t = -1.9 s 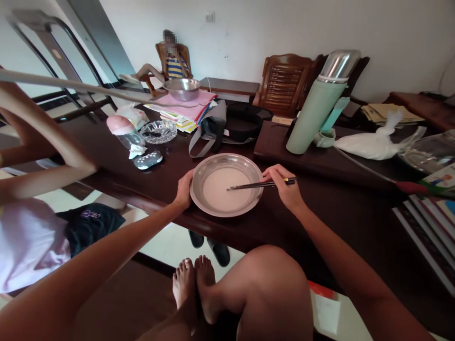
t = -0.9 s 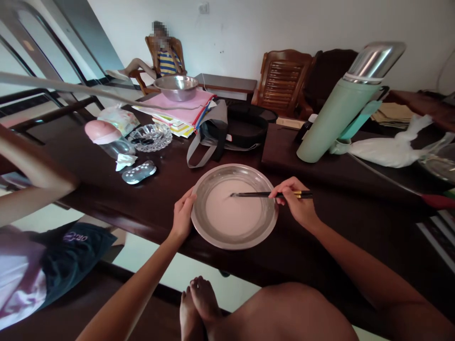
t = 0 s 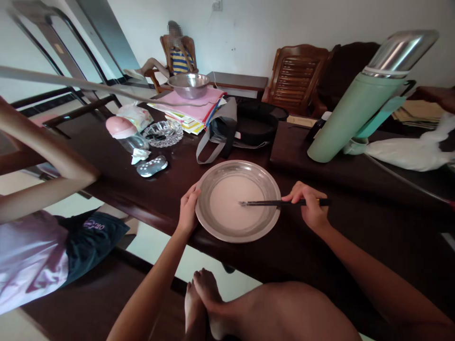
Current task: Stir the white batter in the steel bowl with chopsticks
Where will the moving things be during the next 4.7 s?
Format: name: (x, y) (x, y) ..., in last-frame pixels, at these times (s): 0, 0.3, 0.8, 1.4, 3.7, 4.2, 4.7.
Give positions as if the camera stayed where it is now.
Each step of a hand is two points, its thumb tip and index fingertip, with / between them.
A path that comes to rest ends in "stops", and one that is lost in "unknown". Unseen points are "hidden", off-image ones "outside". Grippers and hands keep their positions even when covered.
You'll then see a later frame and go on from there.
black chopsticks with gold bands: (284, 203) (281, 202) (277, 211) (280, 207) (276, 205) (274, 203) (278, 200)
light grey cable: (78, 83) (78, 83) (78, 83) (78, 83) hidden (112, 109) (179, 146)
right hand: (300, 190)/(292, 207) (294, 194)/(286, 208) (292, 197)/(285, 213) (294, 195)/(286, 212) (290, 195)/(285, 210) (289, 194)/(284, 208) (291, 192)/(286, 206)

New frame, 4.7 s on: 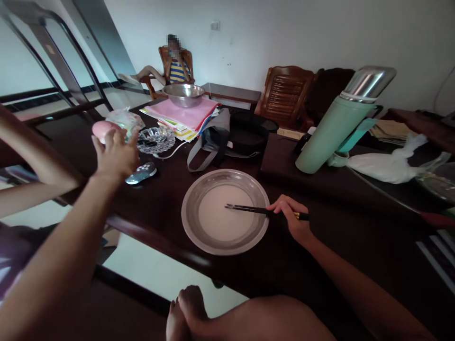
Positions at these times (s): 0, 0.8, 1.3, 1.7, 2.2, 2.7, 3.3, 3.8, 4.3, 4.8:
black chopsticks with gold bands: (267, 211) (264, 220) (268, 210) (275, 213) (259, 219) (270, 215) (266, 212) (269, 220) (263, 213) (270, 220)
left hand: (152, 257)/(155, 235) (188, 195)/(196, 198) (187, 195)/(195, 197) (187, 195)/(193, 201) (187, 196)/(192, 203) (188, 196)/(191, 203) (186, 195)/(192, 202) (187, 196)/(194, 200) stops
right hand: (279, 203)/(275, 217) (276, 209)/(269, 221) (278, 206)/(271, 219) (285, 203)/(276, 219) (273, 213)/(267, 223) (277, 208)/(272, 222) (275, 208)/(269, 220) (280, 209)/(272, 223) (274, 210)/(269, 222) (279, 209)/(272, 224)

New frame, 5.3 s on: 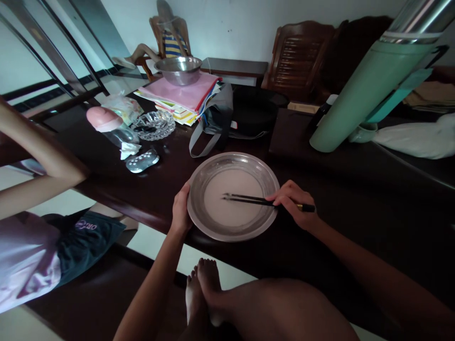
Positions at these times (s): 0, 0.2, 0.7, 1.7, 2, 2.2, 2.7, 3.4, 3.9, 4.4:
black chopsticks with gold bands: (269, 202) (280, 206) (270, 200) (273, 198) (269, 203) (284, 201) (272, 206) (272, 196) (252, 175) (263, 160)
right hand: (283, 196)/(277, 208) (290, 193)/(283, 210) (283, 196)/(277, 207) (287, 192)/(281, 204) (283, 194)/(279, 207) (293, 188)/(286, 205) (285, 195)/(280, 209) (280, 174)/(279, 187) (249, 158)/(262, 153) (264, 143)/(262, 150)

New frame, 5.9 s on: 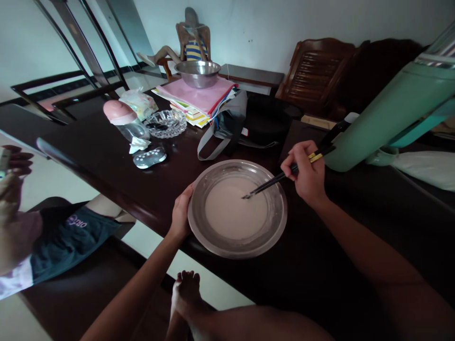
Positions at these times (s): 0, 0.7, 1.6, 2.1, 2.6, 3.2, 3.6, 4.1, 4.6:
black chopsticks with gold bands: (288, 172) (282, 177) (266, 191) (275, 184) (268, 193) (277, 189) (274, 195) (265, 191) (275, 190)
right hand: (289, 149)/(286, 158) (296, 156)/(285, 171) (277, 165)/(271, 180) (281, 166)/(272, 184) (277, 168)/(266, 187) (284, 165)/(271, 187) (284, 165)/(271, 189) (276, 173)/(264, 191) (281, 169)/(269, 190)

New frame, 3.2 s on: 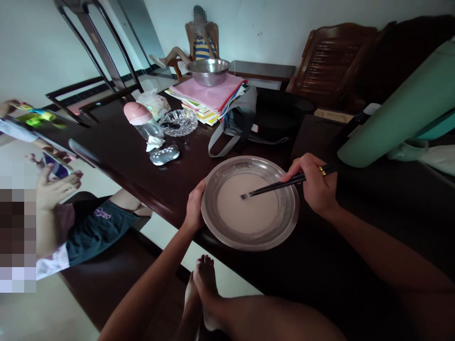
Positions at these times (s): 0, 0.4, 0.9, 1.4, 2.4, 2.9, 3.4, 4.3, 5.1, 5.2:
black chopsticks with gold bands: (289, 183) (285, 189) (276, 185) (286, 183) (290, 183) (278, 189) (282, 181) (286, 190) (280, 190) (282, 181)
right hand: (296, 158)/(282, 181) (296, 158)/(282, 182) (287, 166)/(275, 185) (293, 163)/(280, 184) (294, 163)/(281, 184) (289, 166)/(277, 188) (288, 167)/(276, 186) (294, 163)/(286, 186) (290, 162)/(279, 183) (290, 162)/(278, 182)

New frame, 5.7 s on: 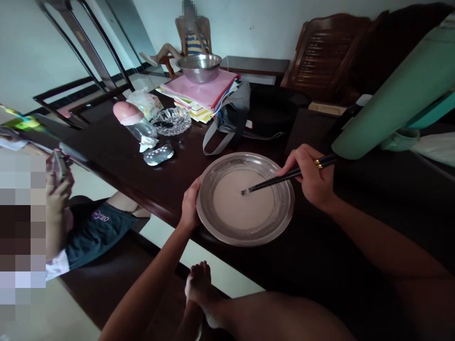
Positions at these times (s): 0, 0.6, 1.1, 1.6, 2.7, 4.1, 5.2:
black chopsticks with gold bands: (289, 176) (276, 175) (281, 184) (275, 177) (281, 178) (273, 180) (283, 180)
right hand: (291, 150)/(280, 174) (280, 163)/(270, 181) (285, 158)/(273, 182) (283, 160)/(271, 181) (282, 164)/(272, 182) (279, 168)/(269, 186) (286, 162)/(273, 183)

